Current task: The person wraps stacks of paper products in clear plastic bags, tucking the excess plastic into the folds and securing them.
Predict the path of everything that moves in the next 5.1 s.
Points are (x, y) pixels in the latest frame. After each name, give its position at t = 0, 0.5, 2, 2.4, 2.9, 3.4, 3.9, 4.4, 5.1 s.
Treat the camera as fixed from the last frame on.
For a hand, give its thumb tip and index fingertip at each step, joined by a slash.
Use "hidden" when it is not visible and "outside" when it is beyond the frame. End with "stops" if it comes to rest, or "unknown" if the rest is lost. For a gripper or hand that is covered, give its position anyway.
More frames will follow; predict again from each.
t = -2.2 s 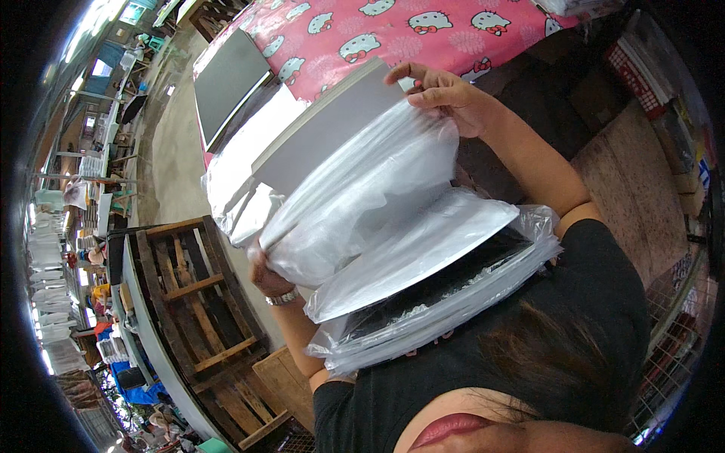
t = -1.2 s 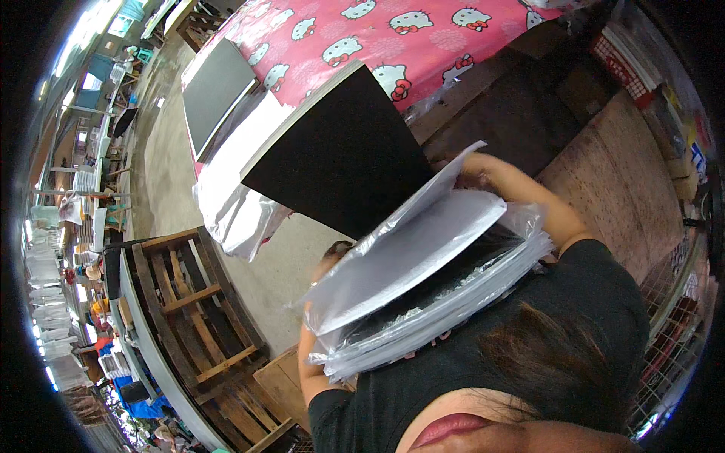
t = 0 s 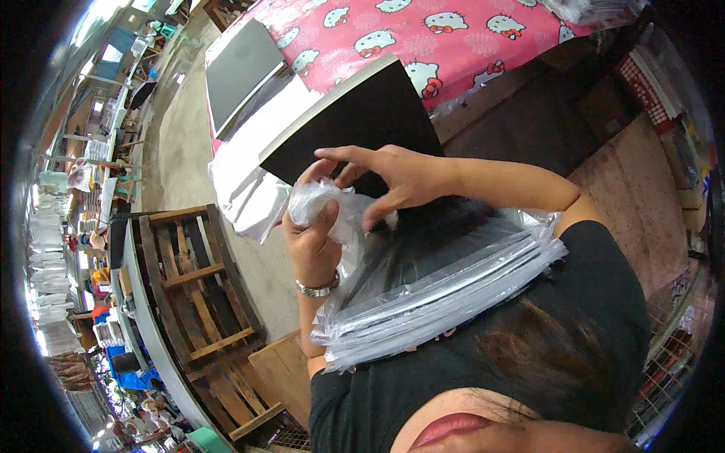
black and white paper board: (362, 125) (362, 125) (362, 125) (377, 158) (391, 208) (419, 240) (438, 259) stops
clear plastic bag: (334, 215) (332, 200) (378, 207) (353, 178) (384, 213) (419, 240) (438, 259) stops
clear plastic bag: hidden hidden hidden hidden hidden hidden (266, 234) (347, 218) (370, 202)
left hand: (333, 205)/(320, 173) (314, 192)/(303, 191) (319, 268)/(310, 240) (259, 201)/(255, 188) (290, 253)/(284, 246) (329, 258)/(324, 255) (339, 234)/(322, 209) (313, 208)/(309, 202) (287, 254)/(296, 231)
right hand: (363, 206)/(331, 160) (335, 165)/(343, 164) (440, 137)/(428, 134) (421, 93)/(390, 61) (464, 147)/(442, 128) (457, 170)/(453, 166) (363, 218)/(331, 181) (345, 184)/(347, 188) (416, 130)/(414, 143)

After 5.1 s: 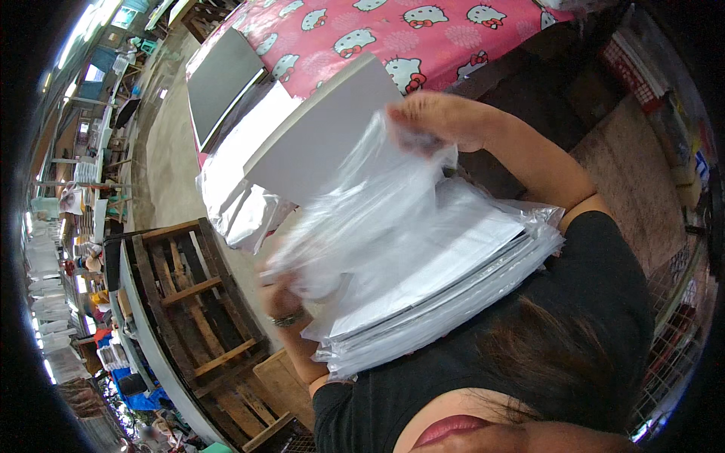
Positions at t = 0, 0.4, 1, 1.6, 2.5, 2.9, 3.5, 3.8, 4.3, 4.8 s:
black and white paper board: (328, 136) (328, 136) (344, 154) (380, 213) (382, 207) (410, 247) (434, 259) stops
clear plastic bag: (357, 210) (370, 193) (336, 172) (380, 213) (382, 207) (410, 247) (434, 259) stops
clear plastic bag: hidden hidden hidden hidden hidden (306, 265) (319, 218) (321, 211) (322, 263) (358, 206)
left hand: (281, 269)/(287, 245) (311, 277)/(313, 248) (264, 204)/(242, 181) (299, 254)/(310, 252) (337, 232)/(341, 228) (296, 251)/(293, 244) (303, 213)/(291, 185) (304, 201)/(291, 194) (249, 264)/(260, 238) (295, 276)/(303, 254)
right hand: (396, 131)/(396, 144) (407, 118)/(383, 116) (401, 83)/(362, 55) (447, 160)/(427, 153) (450, 169)/(438, 165) (440, 187)/(426, 189) (330, 190)/(313, 169) (323, 181)/(329, 175) (388, 246)/(388, 250) (386, 91)/(380, 116)

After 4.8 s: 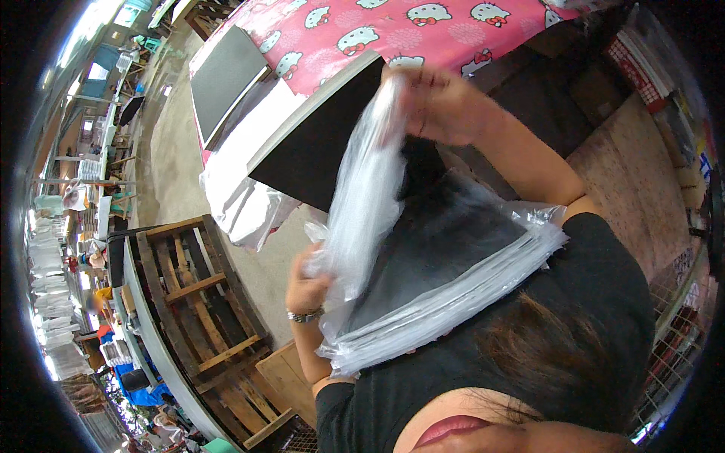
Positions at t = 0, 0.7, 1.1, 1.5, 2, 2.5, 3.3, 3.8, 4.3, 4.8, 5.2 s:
black and white paper board: (323, 142) (323, 142) (363, 160) (375, 205) (400, 222) (420, 255) (432, 247) stops
clear plastic bag: (365, 198) (381, 189) (333, 172) (368, 216) (400, 222) (419, 255) (432, 247) stops
clear plastic bag: hidden hidden hidden hidden hidden (293, 268) (324, 203) (368, 201) (352, 200) (355, 184) (370, 180)
left hand: (297, 268)/(306, 246) (301, 269)/(312, 245) (257, 196)/(248, 182) (282, 267)/(283, 256) (357, 245)/(355, 240) (246, 263)/(235, 258) (319, 205)/(299, 188) (326, 263)/(324, 246) (278, 253)/(279, 231) (268, 260)/(278, 243) (267, 255)/(282, 232)
right hand: (398, 84)/(391, 109) (432, 115)/(410, 110) (409, 85)/(373, 47) (460, 142)/(432, 118) (456, 172)/(453, 172) (436, 220)/(429, 222) (330, 170)/(335, 167) (396, 114)/(391, 135) (402, 141)/(418, 155) (405, 89)/(388, 87) (447, 109)/(393, 75)

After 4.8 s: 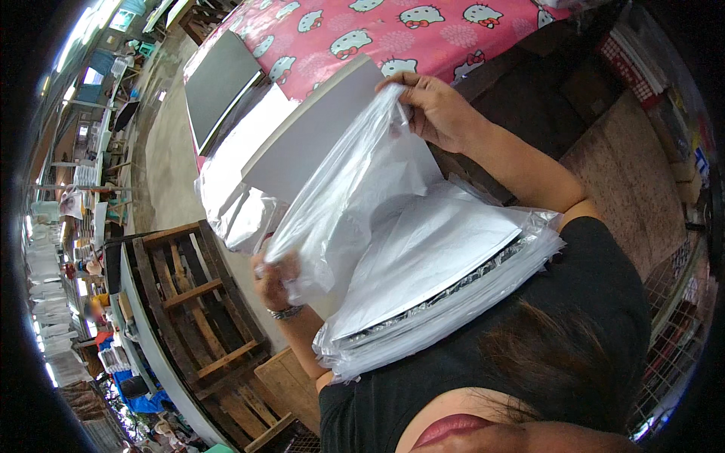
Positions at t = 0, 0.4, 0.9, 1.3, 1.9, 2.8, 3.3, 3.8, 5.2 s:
black and white paper board: (323, 134) (323, 134) (348, 153) (372, 202) (417, 243) (422, 254) stops
clear plastic bag: (346, 193) (360, 188) (333, 172) (372, 211) (417, 243) (423, 256) stops
clear plastic bag: hidden hidden hidden hidden hidden (324, 209) (330, 189) (337, 183) (357, 227)
left hand: (264, 269)/(274, 252) (263, 265)/(277, 241) (270, 213)/(240, 188) (279, 264)/(276, 252) (322, 250)/(320, 240) (283, 205)/(270, 187) (293, 184)/(285, 165) (299, 183)/(279, 163) (309, 298)/(314, 271)
right hand: (393, 95)/(376, 93) (433, 114)/(380, 82) (408, 88)/(368, 63) (440, 134)/(416, 118) (438, 185)/(425, 187) (314, 175)/(306, 155) (309, 125)/(305, 122) (304, 123)/(306, 117) (411, 186)/(398, 187)

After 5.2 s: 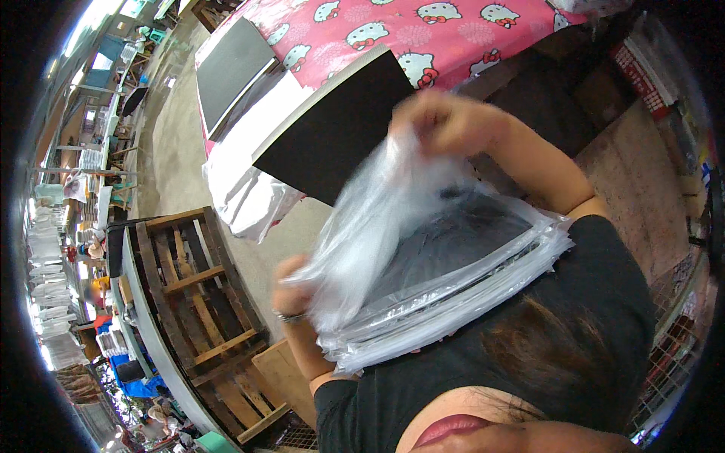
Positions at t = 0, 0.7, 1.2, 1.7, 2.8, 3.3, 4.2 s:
black and white paper board: (334, 127) (347, 125) (374, 175) (405, 213) (429, 242) stops
clear plastic bag: (368, 215) (371, 176) (374, 185) (405, 213) (429, 242) stops
clear plastic bag: hidden hidden hidden hidden (328, 201) (341, 211) (330, 247)
left hand: (314, 285)/(320, 258) (257, 227)/(266, 202) (281, 246)/(263, 223) (346, 266)/(342, 259) (312, 200)/(289, 183) (298, 234)/(290, 217) (278, 238)/(281, 216)
right hand: (427, 175)/(413, 177) (428, 103)/(405, 86) (450, 118)/(423, 94) (457, 168)/(455, 168) (325, 158)/(322, 153) (359, 159)/(354, 166) (381, 231)/(379, 233)

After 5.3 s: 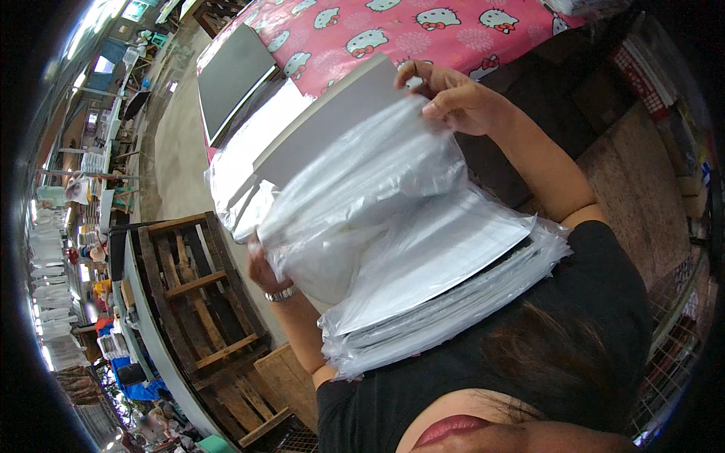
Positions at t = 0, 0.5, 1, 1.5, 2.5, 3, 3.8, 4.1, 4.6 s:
black and white paper board: (346, 142) (372, 191) (402, 233) (422, 239) (433, 247) stops
clear plastic bag: (357, 193) (377, 197) (402, 233) (422, 239) (433, 250) stops
clear plastic bag: hidden hidden hidden hidden (334, 233) (328, 216) (364, 229) (383, 183) (349, 222)
left hand: (263, 246)/(263, 221) (281, 253)/(270, 231) (304, 287)/(297, 284) (345, 243)/(346, 237) (312, 208)/(302, 201) (307, 206)/(292, 195) (286, 241)/(306, 240) (339, 275)/(335, 256) (268, 277)/(285, 253)
right hand: (429, 107)/(399, 85) (446, 126)/(421, 103) (477, 178)/(439, 101) (451, 170)/(448, 166) (327, 159)/(330, 158) (325, 171)/(332, 173) (365, 193)/(374, 201) (406, 67)/(392, 83) (414, 174)/(419, 183)

